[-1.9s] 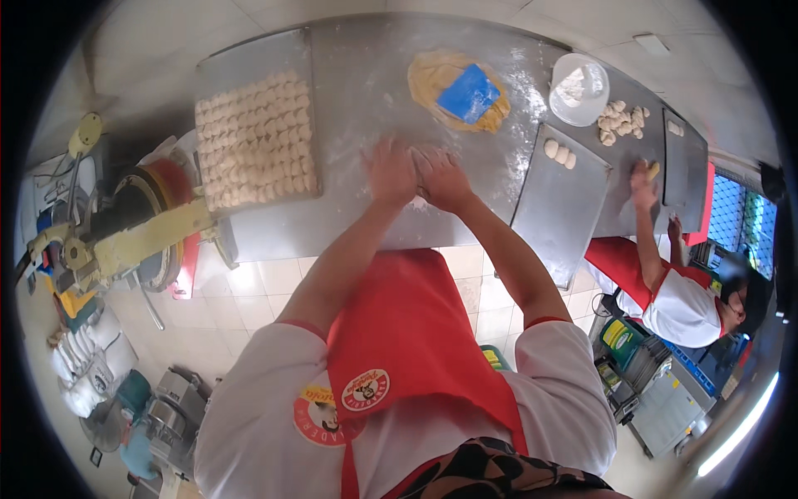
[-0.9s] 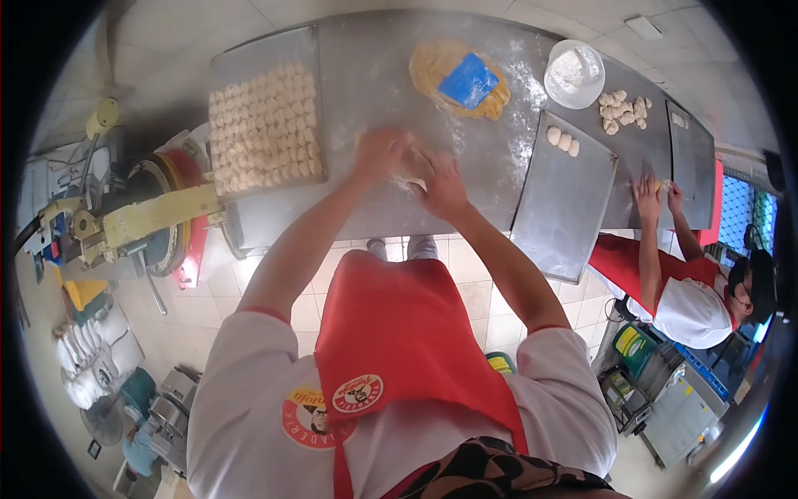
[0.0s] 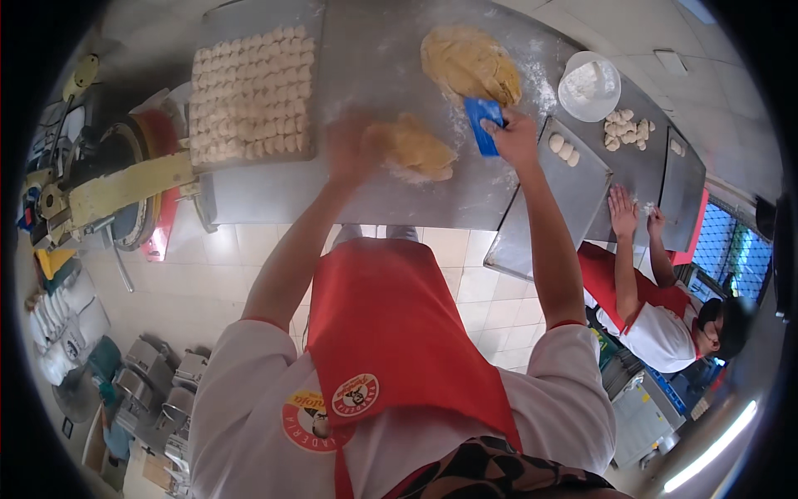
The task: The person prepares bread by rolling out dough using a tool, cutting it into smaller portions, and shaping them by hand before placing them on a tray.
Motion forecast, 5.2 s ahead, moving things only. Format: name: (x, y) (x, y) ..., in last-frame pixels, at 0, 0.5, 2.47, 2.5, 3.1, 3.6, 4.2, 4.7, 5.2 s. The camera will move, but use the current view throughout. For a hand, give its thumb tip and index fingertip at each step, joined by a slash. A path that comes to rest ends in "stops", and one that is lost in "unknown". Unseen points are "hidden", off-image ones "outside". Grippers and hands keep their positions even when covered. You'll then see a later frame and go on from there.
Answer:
blue plastic dough scraper: (485, 125) (381, 132) (478, 210) (477, 212) (412, 124) (466, 129) (487, 198) (420, 122) (417, 99)
smaller yellow dough portion: (411, 147) (406, 161) (408, 177) (409, 176) (396, 134) (408, 148) (407, 159) (391, 128) (386, 110)
left hand: (374, 132)/(359, 107) (368, 108)/(371, 97) (430, 154)/(428, 133) (431, 148)/(430, 126) (416, 84)/(424, 88) (431, 111)/(428, 83) (419, 133)/(409, 109) (412, 80)/(413, 80) (393, 79)/(381, 56)
right hand: (478, 120)/(487, 113) (395, 129)/(398, 119) (475, 201)/(478, 198) (473, 205)/(476, 203) (400, 151)/(411, 137) (461, 132)/(468, 124) (486, 192)/(493, 186) (422, 133)/(429, 128) (410, 109)/(417, 103)

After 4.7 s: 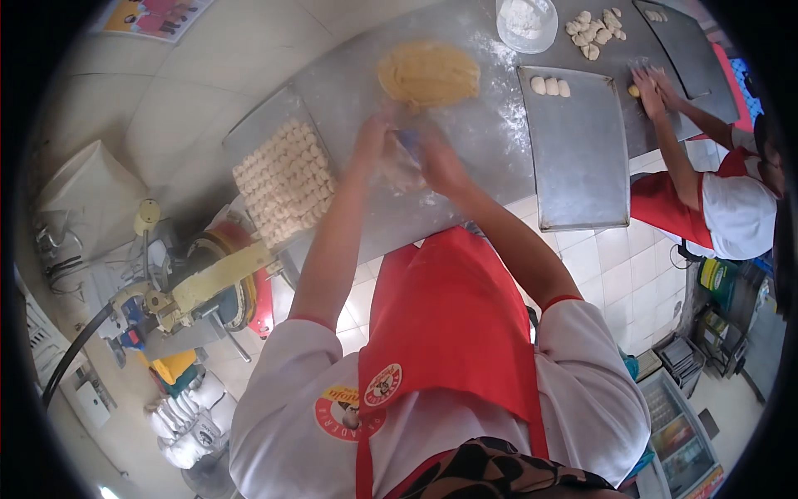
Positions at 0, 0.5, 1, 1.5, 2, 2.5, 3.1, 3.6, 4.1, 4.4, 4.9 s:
blue plastic dough scraper: (408, 143) (401, 128) (487, 170) (377, 134) (394, 123) (457, 130) (430, 71) (434, 59) (434, 59) (434, 52) (413, 113)
smaller yellow dough portion: (398, 160) (389, 148) (411, 183) (375, 159) (384, 147) (414, 175) (413, 196) (394, 201) (418, 165) (438, 175) (438, 175)
left hand: (388, 116)/(393, 114) (376, 124)/(359, 112) (404, 168)/(390, 152) (356, 134)/(364, 127) (364, 138)/(350, 133) (389, 163)/(380, 146) (399, 178)/(394, 165) (350, 184)/(361, 179) (324, 178)/(358, 160) (334, 195)/(360, 176) (359, 104)/(377, 101)
right hand: (419, 150)/(424, 143) (404, 137)/(408, 130) (490, 165)/(498, 157) (390, 141)/(393, 127) (395, 136)/(396, 124) (459, 125)/(464, 114) (430, 73)/(442, 59) (399, 223)/(388, 188) (416, 153)/(424, 126) (440, 73)/(461, 58) (420, 129)/(411, 107)

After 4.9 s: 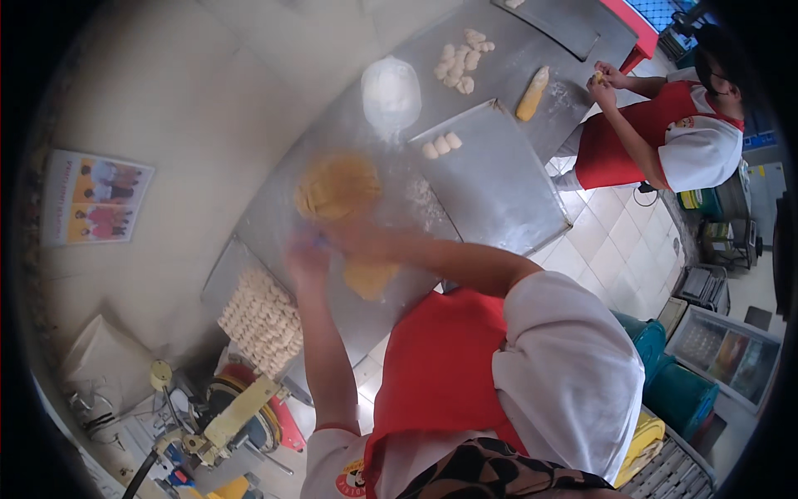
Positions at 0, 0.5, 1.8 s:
blue plastic dough scraper: (317, 240) (319, 237) (313, 193)
left hand: (280, 240)/(294, 228) (314, 212)/(334, 199) (253, 252)/(278, 206)
right hand: (327, 252)/(311, 238) (336, 242)/(325, 221) (324, 196)/(327, 179)

